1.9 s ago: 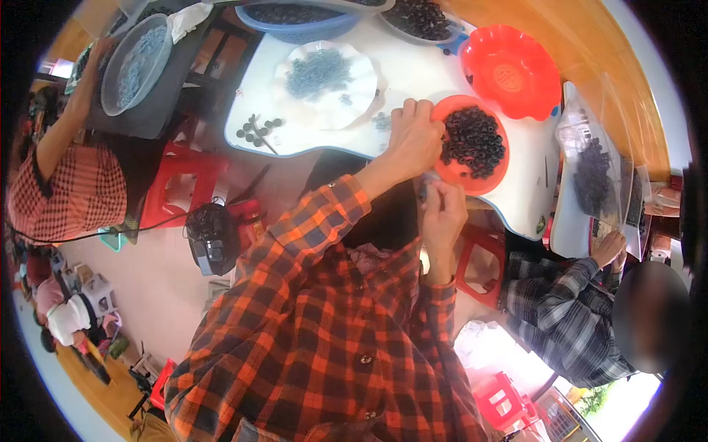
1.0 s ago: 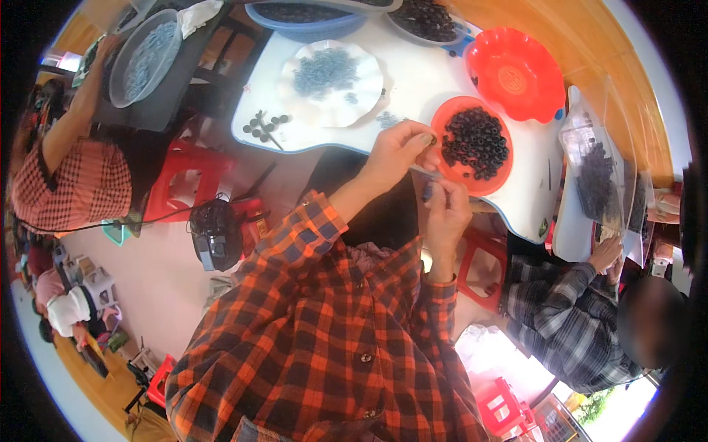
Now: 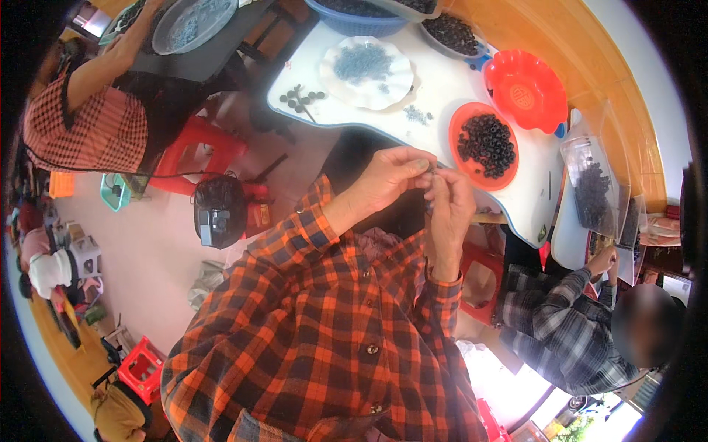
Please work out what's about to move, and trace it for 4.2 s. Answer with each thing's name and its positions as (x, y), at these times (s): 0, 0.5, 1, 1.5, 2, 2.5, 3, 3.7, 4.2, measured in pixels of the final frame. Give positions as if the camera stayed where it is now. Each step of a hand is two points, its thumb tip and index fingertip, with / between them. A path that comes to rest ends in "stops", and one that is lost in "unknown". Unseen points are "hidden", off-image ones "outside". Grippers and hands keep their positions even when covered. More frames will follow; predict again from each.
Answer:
small black plastic cap: (429, 168) (428, 175) (421, 175) (420, 179) (424, 175) (419, 168) (413, 161) stops
left hand: (422, 161)/(432, 158) (421, 170)/(429, 168) (415, 168)/(426, 169) (414, 170)/(424, 172) (416, 169)/(426, 169) (410, 160)/(422, 161) (403, 151)/(416, 153) stops
right hand: (439, 177)/(437, 175) (430, 180)/(431, 182) (474, 176)/(476, 177) (478, 173)/(481, 174) (437, 174)/(436, 169) (429, 167)/(429, 158) (421, 165)/(423, 159) stops

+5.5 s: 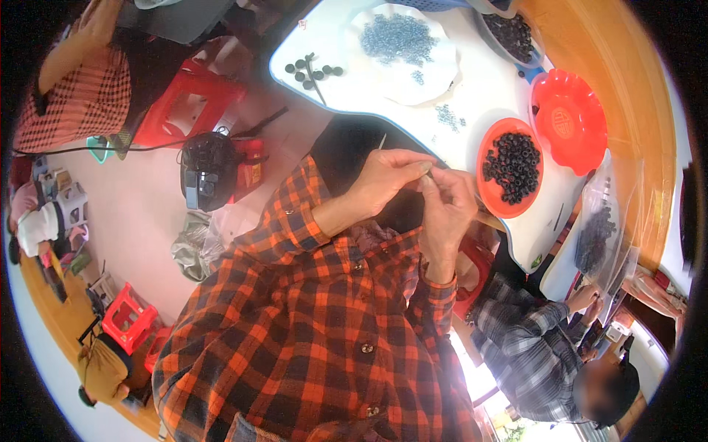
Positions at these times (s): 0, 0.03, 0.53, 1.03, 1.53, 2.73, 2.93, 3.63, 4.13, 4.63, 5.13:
small black plastic cap: hidden hidden hidden (427, 169) (427, 162) (425, 160) (425, 160) (433, 165) (438, 169) (439, 171) (442, 174)
right hand: (427, 177)/(433, 171) (428, 177)/(433, 171) (427, 179)/(435, 168) (441, 184)/(456, 167) (434, 177)/(440, 166) (429, 174)/(435, 161) (428, 171)/(440, 154) (428, 174)/(436, 161) (439, 176)/(445, 170) (438, 178)/(444, 173) (441, 179)/(446, 176)

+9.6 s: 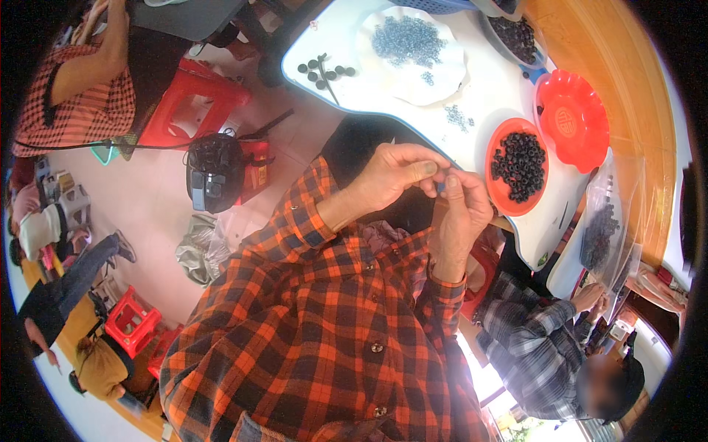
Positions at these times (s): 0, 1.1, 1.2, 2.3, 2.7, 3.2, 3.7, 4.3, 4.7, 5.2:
small blue plastic piece: (440, 187) hidden hidden hidden hidden hidden hidden (480, 199) (477, 198) (472, 193)
small black plastic cap: hidden hidden hidden hidden hidden hidden hidden hidden (503, 167) (485, 164)
left hand: (432, 168)/(445, 163) (441, 183)/(452, 168) (441, 181)/(452, 169) (451, 134)/(448, 128) (443, 145)/(440, 140) (451, 170)/(462, 166) (477, 177)/(483, 171) (492, 176)/(493, 171) (498, 172)/(509, 162) (475, 159)/(488, 155)
right hand: (452, 177)/(450, 174) (453, 182)/(449, 184) (452, 181)/(448, 183) (441, 177)/(440, 176) (442, 175)/(441, 175) (462, 178)/(457, 176) (482, 190)/(484, 188) (489, 198)/(490, 196) (489, 199)/(489, 196) (484, 194)/(483, 190)

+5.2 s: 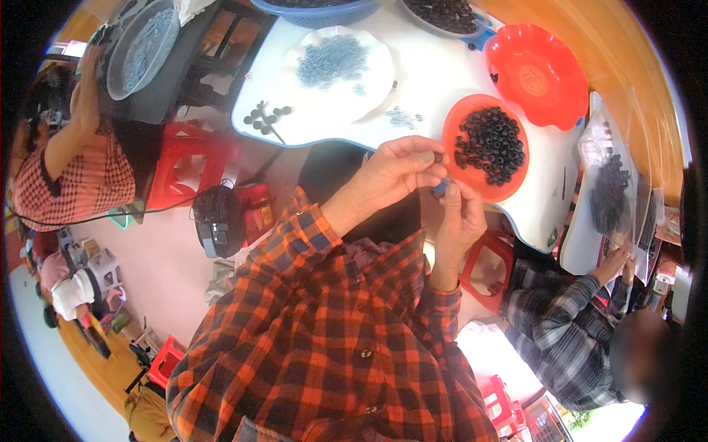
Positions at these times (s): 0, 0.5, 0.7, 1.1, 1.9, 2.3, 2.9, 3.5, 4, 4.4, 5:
small blue plastic piece: (440, 190) (432, 192) (430, 189) (426, 188) (424, 190) (423, 191) hidden hidden hidden hidden hidden
small black plastic cap: (438, 157) (421, 161) (420, 162) (416, 164) (423, 176) (424, 179) (422, 177) (423, 180) (406, 174) (393, 169) (392, 168)
left hand: (424, 154)/(440, 146) (408, 156)/(429, 149) (406, 157)/(424, 149) (402, 163)/(418, 150) (412, 177)/(423, 166) (416, 182)/(427, 170) (415, 179)/(426, 169) (412, 181)/(424, 170) (404, 178)/(415, 171) (384, 169)/(393, 161) (380, 167)/(392, 160)
right hand: (453, 187)/(452, 183) (446, 187)/(445, 180) (444, 186)/(443, 179) (438, 184)/(438, 177) (434, 185)/(435, 175) (430, 185)/(432, 177) (430, 184)/(430, 176) (430, 187)/(433, 176) (420, 182)/(422, 177) (415, 163)/(417, 157) (446, 164)/(447, 157)

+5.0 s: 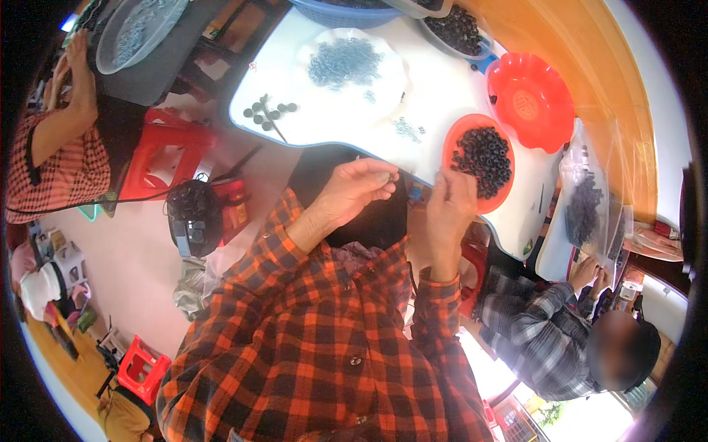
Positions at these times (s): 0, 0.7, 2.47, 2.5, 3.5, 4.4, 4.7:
small black plastic cap: (393, 177) (398, 178) (420, 181) (420, 181) (423, 184) stops
left hand: (382, 174)/(392, 168) (387, 175)/(398, 168) (408, 178)/(420, 171) (408, 178)/(420, 170) (411, 184)/(423, 173) stops
right hand: (444, 177)/(445, 170) (460, 152)/(464, 151) (427, 190)/(434, 183) (427, 191)/(435, 184) (422, 194)/(434, 193) (412, 192)/(424, 190) (411, 194)/(425, 193)

